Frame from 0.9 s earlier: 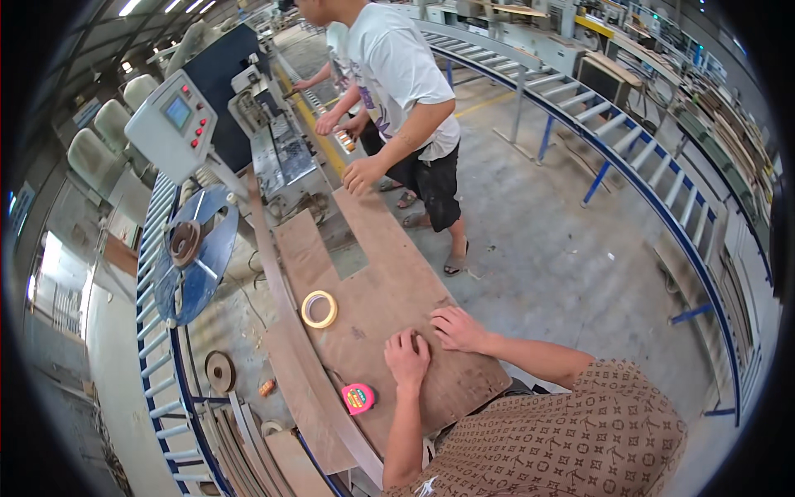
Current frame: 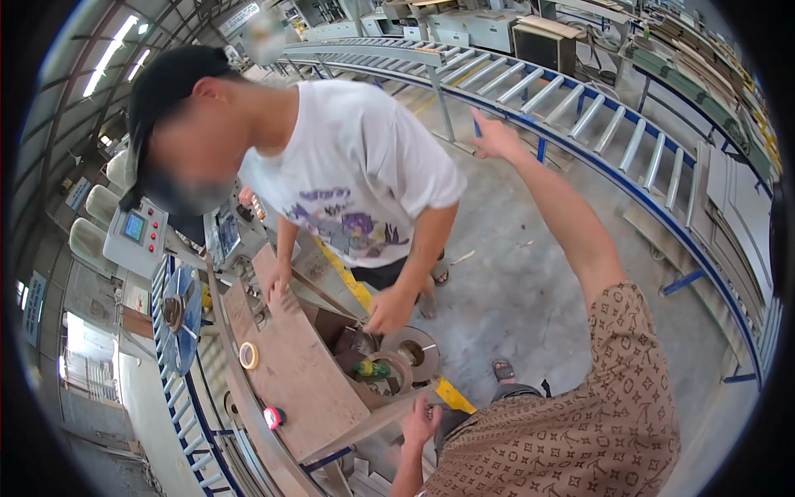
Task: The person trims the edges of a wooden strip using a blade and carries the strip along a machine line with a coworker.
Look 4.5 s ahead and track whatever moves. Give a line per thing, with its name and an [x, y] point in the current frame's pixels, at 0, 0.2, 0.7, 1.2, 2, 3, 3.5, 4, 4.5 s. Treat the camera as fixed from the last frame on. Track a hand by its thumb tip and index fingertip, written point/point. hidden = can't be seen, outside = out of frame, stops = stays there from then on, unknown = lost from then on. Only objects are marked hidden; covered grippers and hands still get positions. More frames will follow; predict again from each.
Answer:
left hand: [438, 407]/[423, 390] [449, 435]/[441, 433] [502, 468]/[499, 470] [561, 441]/[557, 446] [560, 354]/[557, 362] [500, 241]/[500, 254] [477, 216]/[484, 230] [466, 221]/[473, 233] [469, 223]/[475, 233]
right hand: [474, 146]/[476, 112] [480, 158]/[483, 127] [567, 353]/[565, 351] [548, 334]/[545, 333] [602, 254]/[601, 255] [512, 164]/[512, 164] [462, 137]/[462, 137] [483, 151]/[486, 153] [458, 152]/[459, 154]

